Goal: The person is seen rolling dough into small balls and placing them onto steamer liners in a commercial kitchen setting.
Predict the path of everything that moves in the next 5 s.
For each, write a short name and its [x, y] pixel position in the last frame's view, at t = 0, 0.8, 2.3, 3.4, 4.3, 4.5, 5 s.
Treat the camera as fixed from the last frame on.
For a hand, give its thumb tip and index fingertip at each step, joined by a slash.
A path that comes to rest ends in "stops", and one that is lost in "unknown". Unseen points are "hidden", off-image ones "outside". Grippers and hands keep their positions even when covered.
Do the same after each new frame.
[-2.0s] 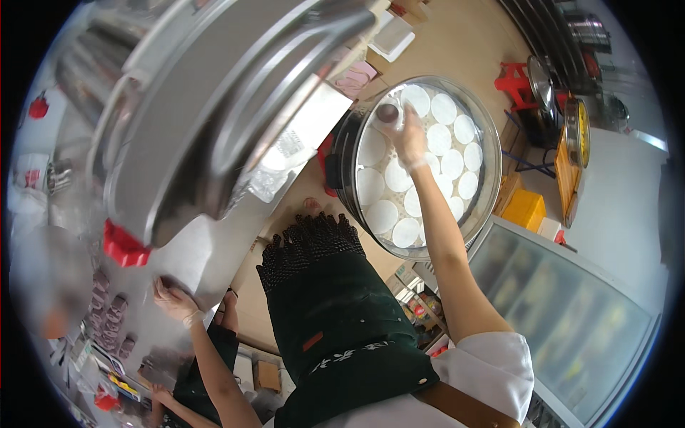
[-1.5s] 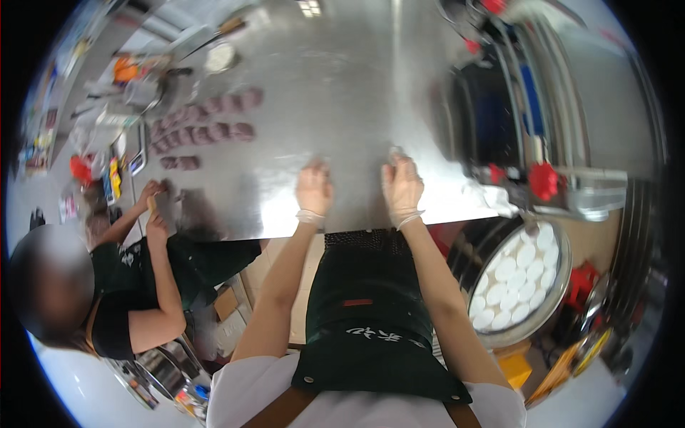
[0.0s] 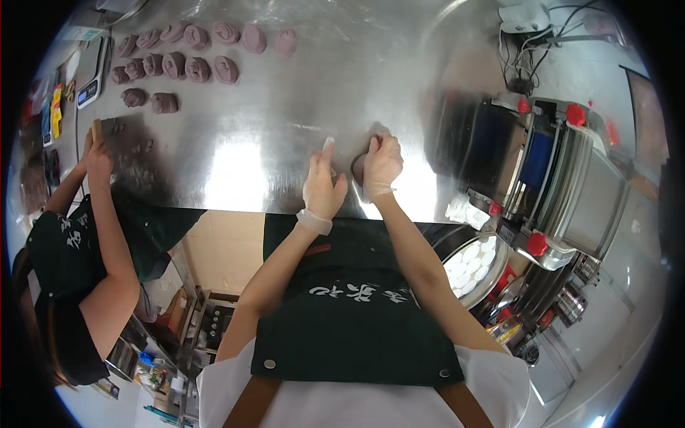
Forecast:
purple dough ball: [363, 168] hidden [358, 173] [368, 164] [389, 163] [381, 176] [379, 179]
left hand: [340, 179]/[329, 142] [362, 179]/[367, 170] [363, 182]/[357, 167] [359, 169]/[358, 166] [373, 166]/[378, 158] [368, 187]/[377, 178] [361, 179]/[376, 172]
right hand: [370, 139]/[378, 131] [365, 136]/[370, 140] [356, 133]/[364, 131] [378, 134]/[380, 146] [398, 144]/[397, 145] [391, 149]/[394, 147] [394, 162]/[386, 160]

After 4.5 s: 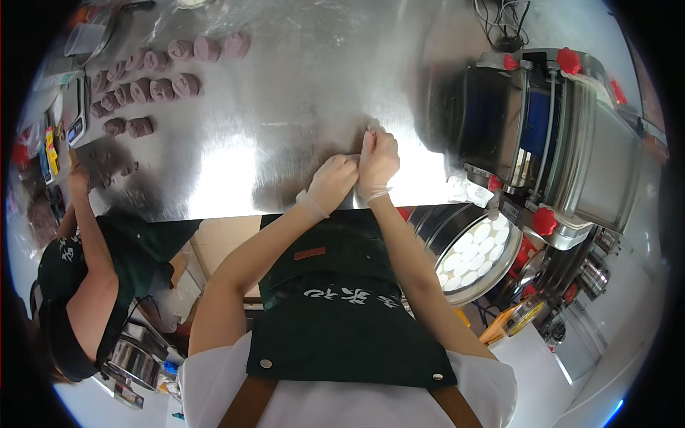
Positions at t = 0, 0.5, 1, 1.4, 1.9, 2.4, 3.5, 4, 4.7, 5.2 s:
purple dough ball: [358, 163] [356, 166] [353, 161] [345, 160] [338, 159] [353, 155] [368, 163] [366, 171] [357, 157] [352, 163]
left hand: [352, 176]/[360, 165] [343, 168]/[359, 159] [342, 176]/[352, 153] [351, 178]/[343, 160] [348, 164]/[342, 149] [355, 162]/[352, 147] [362, 177]/[368, 156] [362, 185]/[369, 160] [350, 170]/[362, 143] [351, 176]/[360, 150]
right hand: [371, 132]/[375, 130] [378, 146]/[370, 145] [372, 146]/[372, 141] [366, 139]/[364, 138] [329, 124]/[344, 135] [350, 116]/[359, 131] [382, 140]/[383, 149] [388, 149]/[387, 156] [373, 128]/[373, 136] [377, 142]/[375, 153]

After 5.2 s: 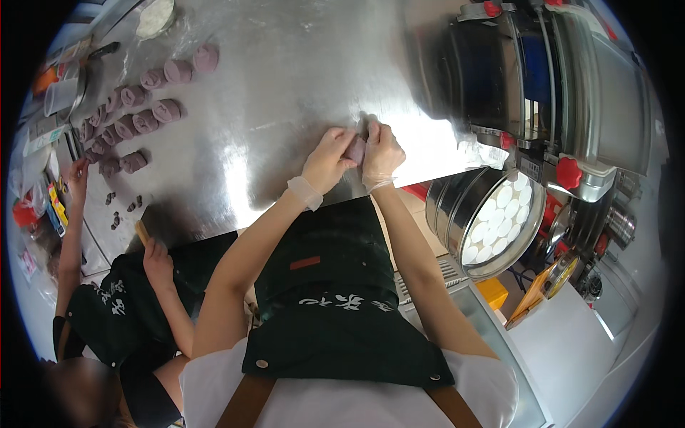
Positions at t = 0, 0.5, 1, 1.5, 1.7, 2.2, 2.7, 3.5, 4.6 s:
purple dough ball: [355, 150] [363, 168] [369, 178] [380, 168] [373, 160] [384, 158] [392, 160] [404, 147] [428, 145]
left hand: [357, 163]/[361, 134] [357, 183]/[368, 158] [365, 183]/[371, 166] [404, 176]/[381, 122] [404, 166]/[394, 126] [396, 142]/[393, 124] [415, 146]/[405, 117] [434, 161]/[418, 95] [449, 147]/[426, 91]
right hand: [377, 123]/[377, 134] [378, 146]/[378, 155] [403, 166]/[401, 164] [404, 133]/[354, 125] [420, 141]/[365, 114] [436, 132]/[377, 106] [446, 130]/[386, 100] [442, 113]/[370, 101] [442, 105]/[386, 97]

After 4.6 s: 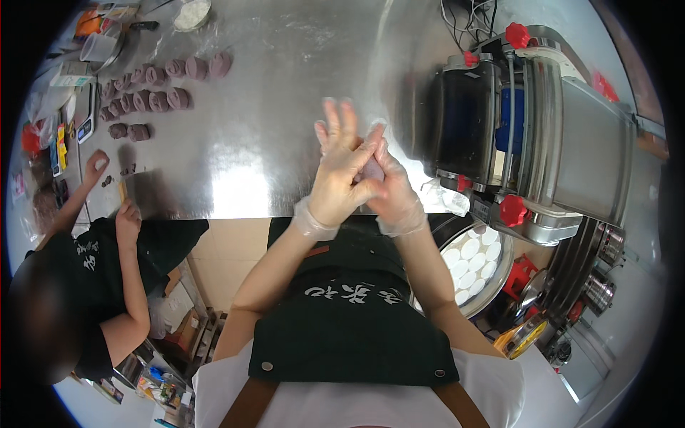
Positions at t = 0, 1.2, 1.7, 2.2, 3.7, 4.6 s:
purple dough ball: [371, 169] [316, 203] [330, 183] [318, 175] [309, 170] [306, 172]
left hand: [389, 171]/[376, 120] [317, 189]/[317, 158] [293, 187]/[281, 147] [286, 190]/[308, 145] [295, 190]/[301, 139] [296, 190]/[301, 142]
right hand: [390, 135]/[346, 124] [337, 185]/[312, 173] [322, 172]/[342, 153] [345, 190]/[353, 162] [330, 180]/[343, 138] [321, 176]/[332, 137]

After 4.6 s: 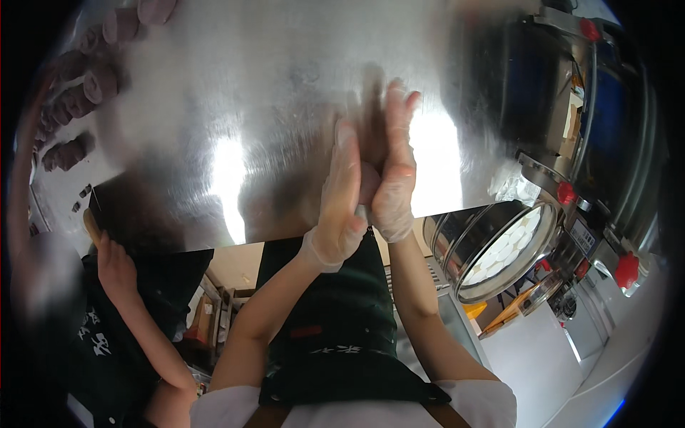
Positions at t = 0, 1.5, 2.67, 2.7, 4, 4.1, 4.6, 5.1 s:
purple dough ball: [367, 183] [351, 182] [346, 185] [343, 184] [339, 183] [342, 181] [354, 174] [476, 230]
left hand: [360, 226]/[345, 120] [349, 196]/[330, 92] [332, 239]/[325, 119] [330, 237]/[323, 119] [327, 209]/[318, 104] [341, 199]/[336, 92] [311, 157]/[302, 122] [282, 130]/[278, 107]
right hand: [406, 200]/[396, 108] [386, 211]/[369, 119] [368, 152]/[401, 113] [367, 149]/[400, 111] [404, 200]/[389, 106] [402, 198]/[384, 111] [345, 189]/[357, 150] [452, 237]/[492, 219]

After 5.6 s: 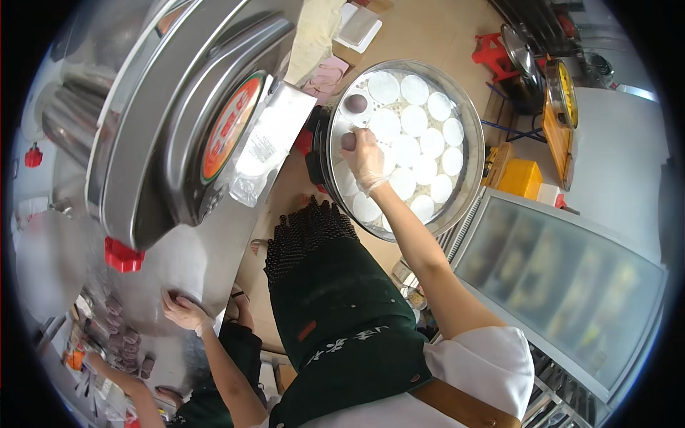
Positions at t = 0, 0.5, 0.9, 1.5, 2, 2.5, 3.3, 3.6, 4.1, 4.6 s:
purple dough piece: [112, 309] [112, 309] [112, 309] [115, 303] [168, 291] [186, 289] [181, 286] [179, 288] [188, 276] [185, 285]
left hand: [175, 298]/[163, 291] [177, 301]/[164, 294] [185, 289]/[176, 285] [132, 295]/[105, 296] [180, 281]/[160, 278] [199, 298]/[172, 301] [194, 275]/[186, 274] [202, 282]/[195, 278] [200, 275]/[192, 265] [202, 285]/[186, 277]
right hand: [343, 152]/[352, 131] [353, 144]/[365, 130] [185, 238]/[171, 217] [183, 215]/[167, 202] [180, 223]/[169, 213] [175, 260]/[164, 255] [161, 263]/[168, 257] [170, 266]/[166, 262] [179, 245]/[184, 243] [182, 253]/[178, 247]

